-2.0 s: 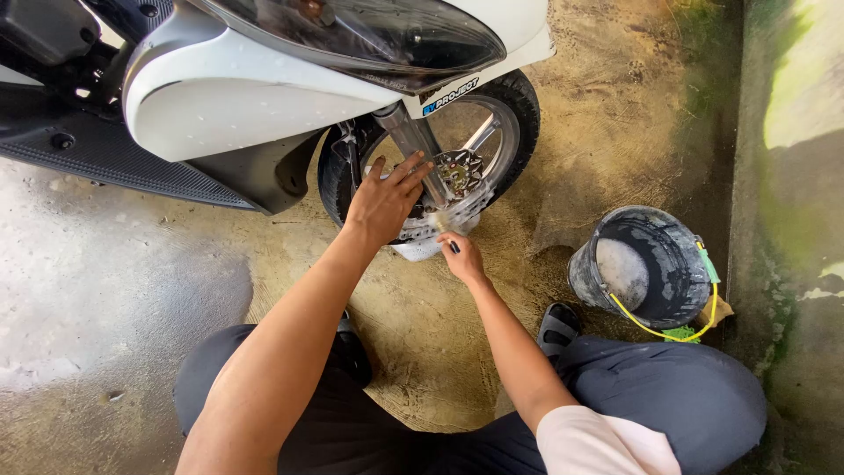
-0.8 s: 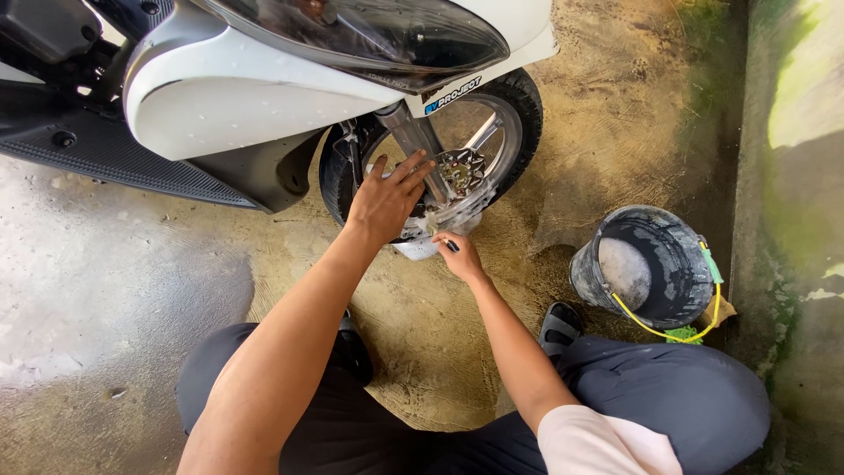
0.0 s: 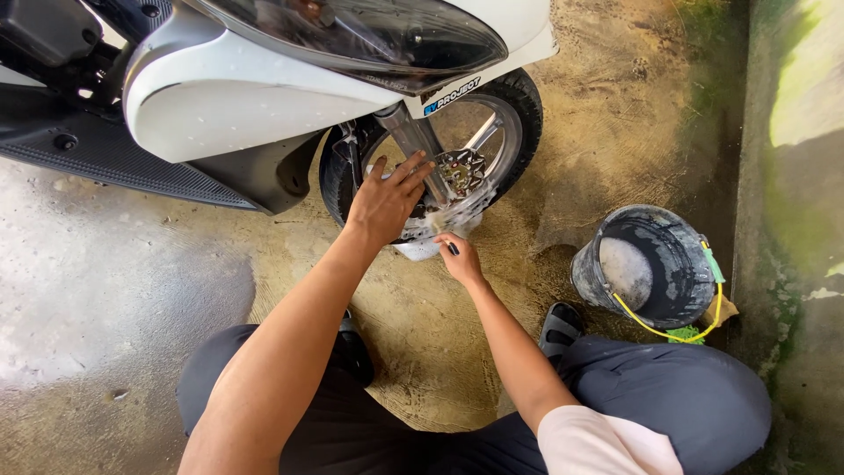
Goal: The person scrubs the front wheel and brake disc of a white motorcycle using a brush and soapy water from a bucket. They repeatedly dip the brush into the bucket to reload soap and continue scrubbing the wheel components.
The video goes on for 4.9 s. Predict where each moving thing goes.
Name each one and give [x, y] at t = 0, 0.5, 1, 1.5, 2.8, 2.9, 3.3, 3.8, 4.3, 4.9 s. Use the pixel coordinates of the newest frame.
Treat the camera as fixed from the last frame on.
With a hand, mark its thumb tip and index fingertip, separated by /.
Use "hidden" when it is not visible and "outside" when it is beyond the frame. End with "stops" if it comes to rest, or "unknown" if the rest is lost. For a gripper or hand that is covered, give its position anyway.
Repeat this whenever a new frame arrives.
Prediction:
small black-handled brush: [444, 236] [446, 234] [443, 231] [432, 242] [429, 242] [434, 237] [432, 242] stops
right hand: [440, 248]/[433, 242] [442, 243]/[434, 237] [442, 242]/[434, 236] [428, 246]/[421, 239] [427, 249]/[419, 245] [430, 243]/[423, 238] [431, 249]/[422, 243] [427, 246]/[420, 242] stops

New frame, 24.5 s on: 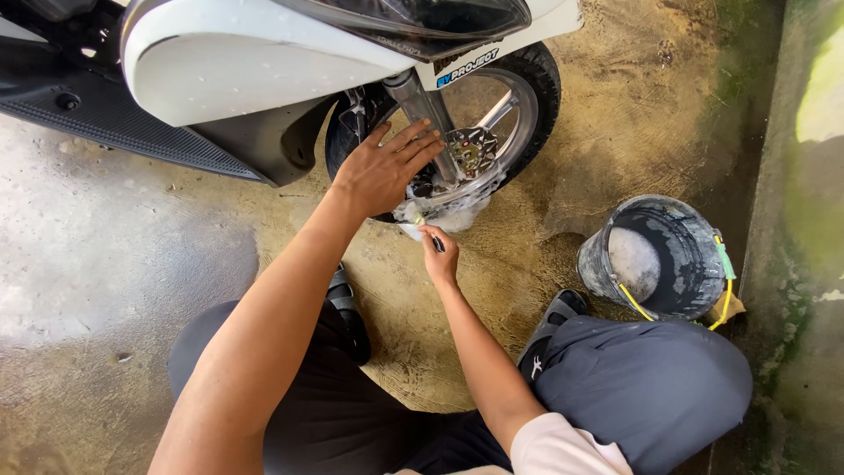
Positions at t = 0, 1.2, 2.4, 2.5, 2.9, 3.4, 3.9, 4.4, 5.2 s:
small black-handled brush: [429, 232] [408, 240] [420, 235] [437, 228] [406, 233] [423, 229] [428, 228] [440, 223] [439, 229]
right hand: [422, 238]/[415, 232] [407, 248]/[400, 242] [416, 239]/[412, 231] [432, 235]/[426, 225] [391, 247]/[394, 228] [414, 239]/[412, 224] [419, 235]/[414, 225] [438, 232]/[431, 220] [437, 236]/[434, 224]

